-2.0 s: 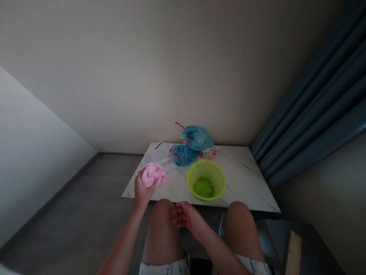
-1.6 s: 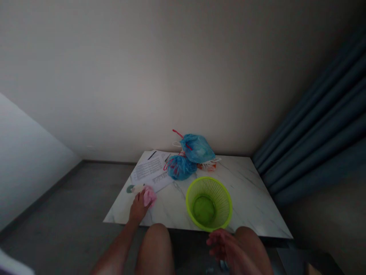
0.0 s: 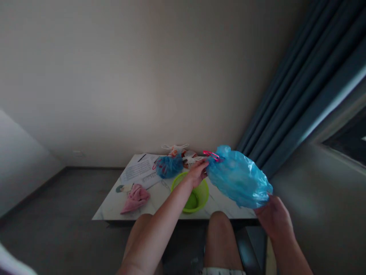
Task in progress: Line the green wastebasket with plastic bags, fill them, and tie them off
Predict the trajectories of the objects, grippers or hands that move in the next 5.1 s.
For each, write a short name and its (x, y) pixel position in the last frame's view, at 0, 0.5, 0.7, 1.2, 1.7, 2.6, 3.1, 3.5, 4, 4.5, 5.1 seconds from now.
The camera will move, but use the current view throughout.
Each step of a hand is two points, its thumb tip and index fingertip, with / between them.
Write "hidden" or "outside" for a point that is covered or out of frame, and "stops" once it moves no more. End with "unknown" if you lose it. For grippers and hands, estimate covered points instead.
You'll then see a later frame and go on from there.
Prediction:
blue plastic bag with red drawstring: (238, 178) (210, 222) (199, 244) (185, 266) outside outside outside outside outside outside (183, 272)
right hand: (265, 191)/(259, 189) (221, 210)/(223, 201) (207, 214)/(206, 214) (214, 220)/(209, 219) (194, 235)/(194, 236) (196, 244)/(191, 237) (215, 229)/(217, 230) (213, 228)/(213, 224) (216, 245)/(211, 233) (219, 269)/(220, 266) (207, 222)/(207, 217)

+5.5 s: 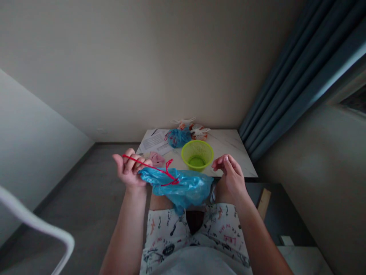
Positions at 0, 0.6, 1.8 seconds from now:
blue plastic bag with red drawstring: (182, 186) (184, 189) (192, 200)
left hand: (115, 152)/(130, 164) (96, 158)/(118, 169) (195, 174)/(194, 170)
right hand: (222, 158)/(216, 165) (211, 174)/(204, 176) (197, 189)/(193, 178)

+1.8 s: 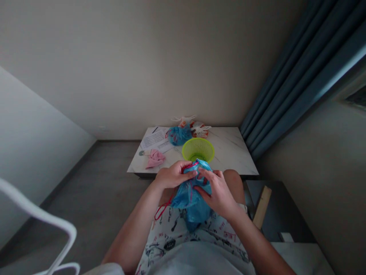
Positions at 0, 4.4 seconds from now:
blue plastic bag with red drawstring: (192, 197) (197, 146)
left hand: (196, 172)/(195, 168) (186, 142)/(190, 141)
right hand: (198, 187)/(194, 176) (206, 141)/(206, 142)

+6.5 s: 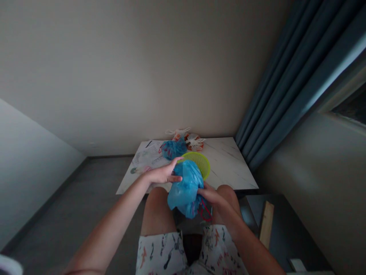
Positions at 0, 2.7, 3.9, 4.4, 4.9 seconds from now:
blue plastic bag with red drawstring: (186, 188) (225, 155) hidden (221, 164) (221, 164)
blue plastic bag with red drawstring: (173, 149) (177, 146) (159, 177) (170, 227) (186, 244)
left hand: (183, 181)/(186, 158) (175, 149)/(173, 149) (150, 139)/(152, 145) (165, 182)/(166, 182) (183, 207)/(180, 207)
right hand: (191, 191)/(189, 186) (218, 158)/(223, 156) (178, 146)/(175, 152) (192, 193)/(190, 196) (188, 203)/(188, 205)

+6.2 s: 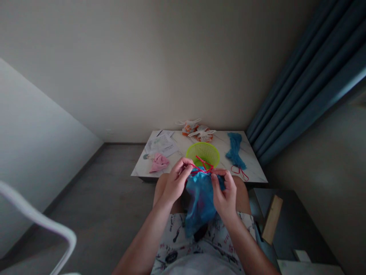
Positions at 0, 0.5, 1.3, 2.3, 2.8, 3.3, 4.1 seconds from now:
blue plastic bag with red drawstring: (201, 201) (192, 198) (198, 205) (201, 210) (196, 210) (201, 213) (191, 201)
left hand: (191, 166)/(191, 170) (152, 169)/(174, 170) (189, 169)/(189, 174) (197, 174)/(194, 180) (196, 176)/(193, 168) (205, 213)/(203, 187) (182, 169)/(183, 173)
right hand: (214, 174)/(212, 176) (210, 177)/(208, 180) (205, 179)/(205, 188) (218, 180)/(219, 184) (201, 184)/(203, 192) (214, 179)/(214, 186) (207, 185)/(209, 192)

